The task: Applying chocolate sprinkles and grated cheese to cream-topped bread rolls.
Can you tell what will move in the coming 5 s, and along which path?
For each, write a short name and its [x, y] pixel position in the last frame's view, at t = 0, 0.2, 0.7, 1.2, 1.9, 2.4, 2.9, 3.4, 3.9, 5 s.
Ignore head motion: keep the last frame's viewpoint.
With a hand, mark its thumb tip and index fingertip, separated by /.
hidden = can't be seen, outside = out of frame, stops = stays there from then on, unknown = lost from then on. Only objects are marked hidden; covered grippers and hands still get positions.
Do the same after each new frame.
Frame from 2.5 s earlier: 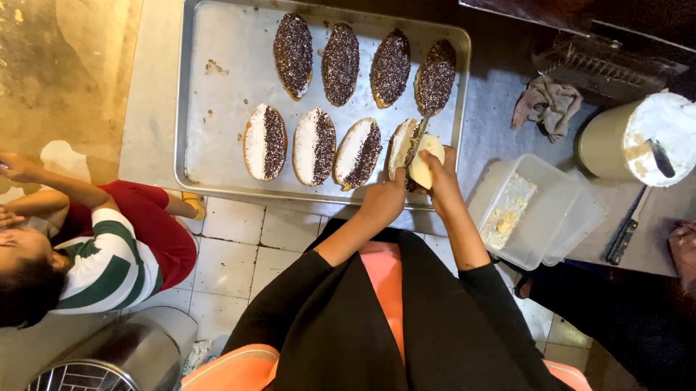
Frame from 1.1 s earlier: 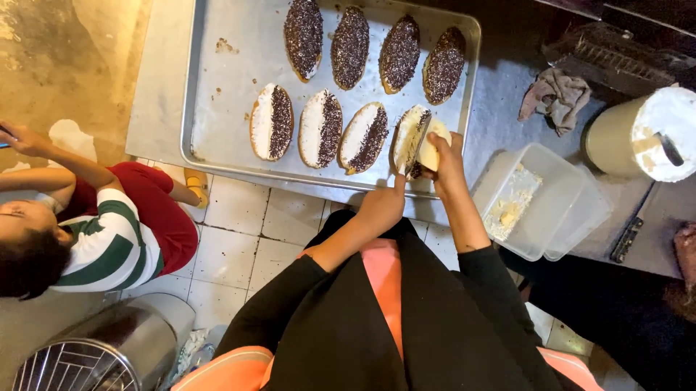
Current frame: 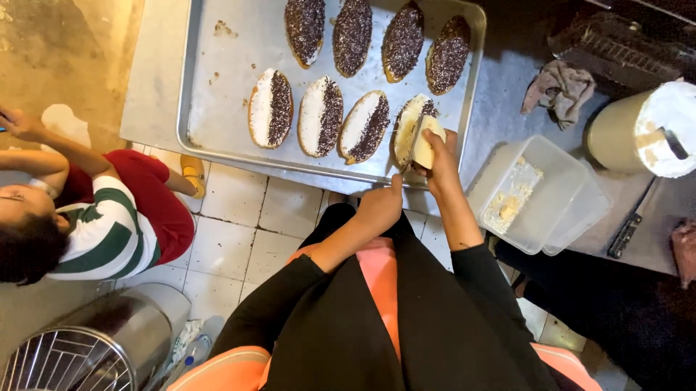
pale yellow cheese block: [428, 142] [429, 147] [441, 140] [438, 113] [392, 136] [397, 111] [403, 110] [393, 119] [387, 142] [388, 141]
small flat metal grater: [414, 141] [414, 148] [419, 151] [416, 127] [386, 117] [378, 113] [380, 113] [374, 116] [371, 129] [369, 138]
left hand: [393, 198]/[395, 180] [393, 206]/[394, 187] [398, 212]/[401, 193] [402, 179]/[403, 166] [362, 172]/[364, 156] [352, 165]/[356, 153] [351, 164]/[357, 154] [346, 169]/[353, 156] [341, 179]/[349, 168] [341, 191]/[349, 173]
right hand: [428, 127]/[436, 130] [430, 134]/[438, 137] [443, 125]/[451, 129] [437, 99]/[446, 103] [393, 120]/[406, 125] [398, 95]/[407, 102] [404, 95]/[412, 103] [393, 103]/[404, 110] [389, 125]/[399, 131] [388, 126]/[401, 131]

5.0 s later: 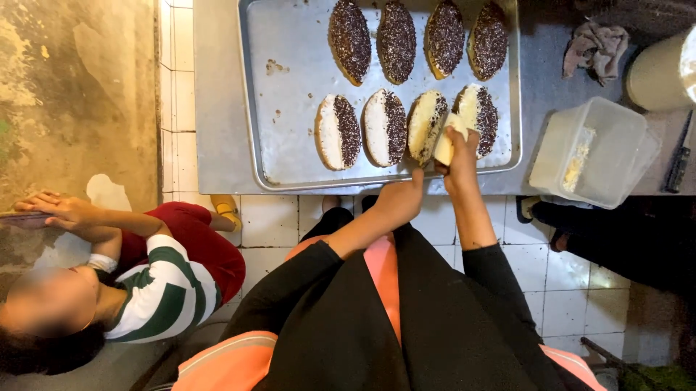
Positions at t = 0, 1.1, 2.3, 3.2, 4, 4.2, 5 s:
pale yellow cheese block: [450, 139] [401, 122] [402, 133] [413, 118] [409, 129] [415, 138] [394, 139]
small flat metal grater: [432, 139] [386, 115] [385, 127] [395, 135] [396, 123] [398, 136] [378, 139]
left hand: [413, 196]/[416, 177] [381, 167]/[379, 155] [381, 182]/[377, 161] [389, 200]/[386, 180] [390, 178]/[388, 163] [390, 199]/[386, 185] [369, 199]/[365, 181]
right hand: [451, 124]/[460, 126] [397, 105]/[408, 108] [399, 119]/[408, 119] [411, 102]/[419, 104] [407, 112]/[414, 112] [415, 125]/[420, 126] [393, 124]/[401, 124]

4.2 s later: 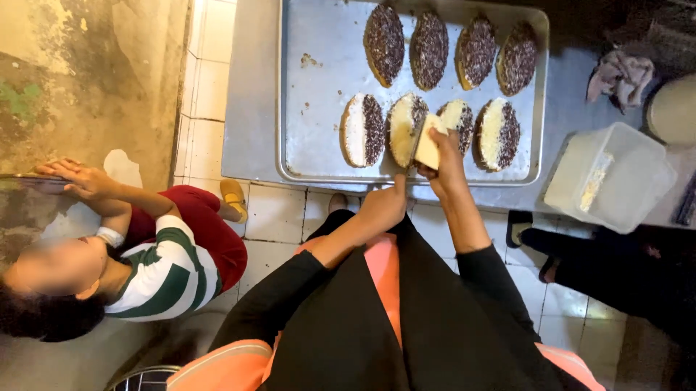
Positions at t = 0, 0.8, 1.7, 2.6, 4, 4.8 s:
pale yellow cheese block: [432, 141] [411, 141] [362, 112] [369, 81] [364, 148] [375, 125]
small flat metal grater: [414, 139] [396, 140] [352, 108] [350, 108] [353, 149] [359, 135]
left hand: [401, 199]/[398, 185] [381, 197]/[378, 179] [346, 164]/[345, 152] [346, 161]/[344, 147] [348, 200]/[344, 183] [347, 196]/[343, 180]
right hand: [434, 128]/[437, 131] [412, 126]/[419, 128] [360, 96]/[370, 100] [369, 63]/[374, 69] [365, 133]/[373, 142] [378, 108]/[382, 117]

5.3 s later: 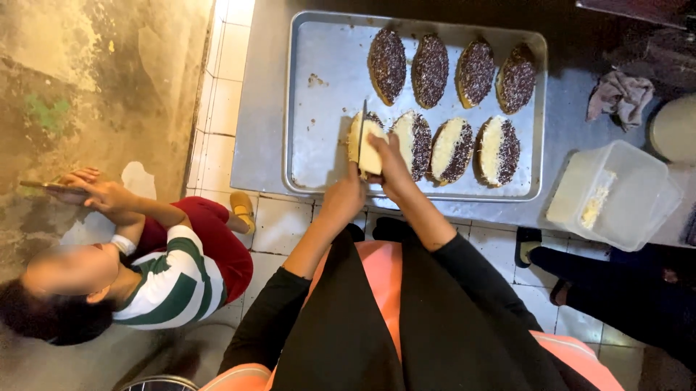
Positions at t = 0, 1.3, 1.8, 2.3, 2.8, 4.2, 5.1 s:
pale yellow cheese block: [372, 148] [549, 177] [689, 266] [652, 223] [635, 212] stops
small flat metal grater: [361, 130] [496, 154] [584, 158] [559, 183] [579, 183] [603, 179] [603, 179]
translucent plastic lid: [661, 203] [661, 203] [661, 203] [661, 203] [661, 203] [628, 193] [618, 184]
left hand: [359, 185]/[353, 170] [469, 209]/[462, 195] [592, 199]/[583, 173] [560, 237]/[552, 212] [584, 218]/[587, 212] [593, 174]/[595, 151] [585, 151]/[575, 140]
right hand: [370, 131]/[380, 133] [543, 166]/[557, 171] [676, 252]/[668, 258] [613, 210]/[632, 210] [623, 231]/[633, 230] [611, 233]/[600, 240] [601, 219]/[585, 232]

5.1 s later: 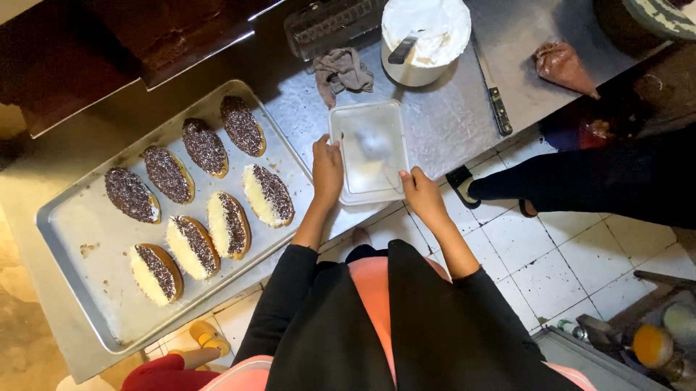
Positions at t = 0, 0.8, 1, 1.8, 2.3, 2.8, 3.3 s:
pale yellow cheese block: [371, 174] [407, 283] [417, 316] hidden hidden hidden hidden
small flat metal grater: [371, 146] [411, 250] [408, 278] hidden hidden hidden hidden
translucent plastic container: [369, 155] [415, 274] [419, 299] [392, 250] hidden hidden hidden
translucent plastic lid: [370, 150] [421, 274] [425, 302] [396, 250] hidden hidden hidden
crumpled grey cloth: [341, 74] [341, 74] [341, 74] [341, 74] [341, 74] [336, 103] [292, 146]
left hand: [334, 142]/[328, 134] [391, 271]/[385, 271] [389, 293]/[389, 291] [312, 319]/[306, 311] [322, 314]/[319, 307] [317, 299]/[316, 289] [327, 302]/[322, 293]
right hand: [402, 172]/[408, 187] [439, 287]/[416, 276] [436, 324]/[418, 313] [393, 236]/[391, 241] [382, 236]/[380, 212] [319, 128]/[325, 100] [299, 168]/[292, 161]

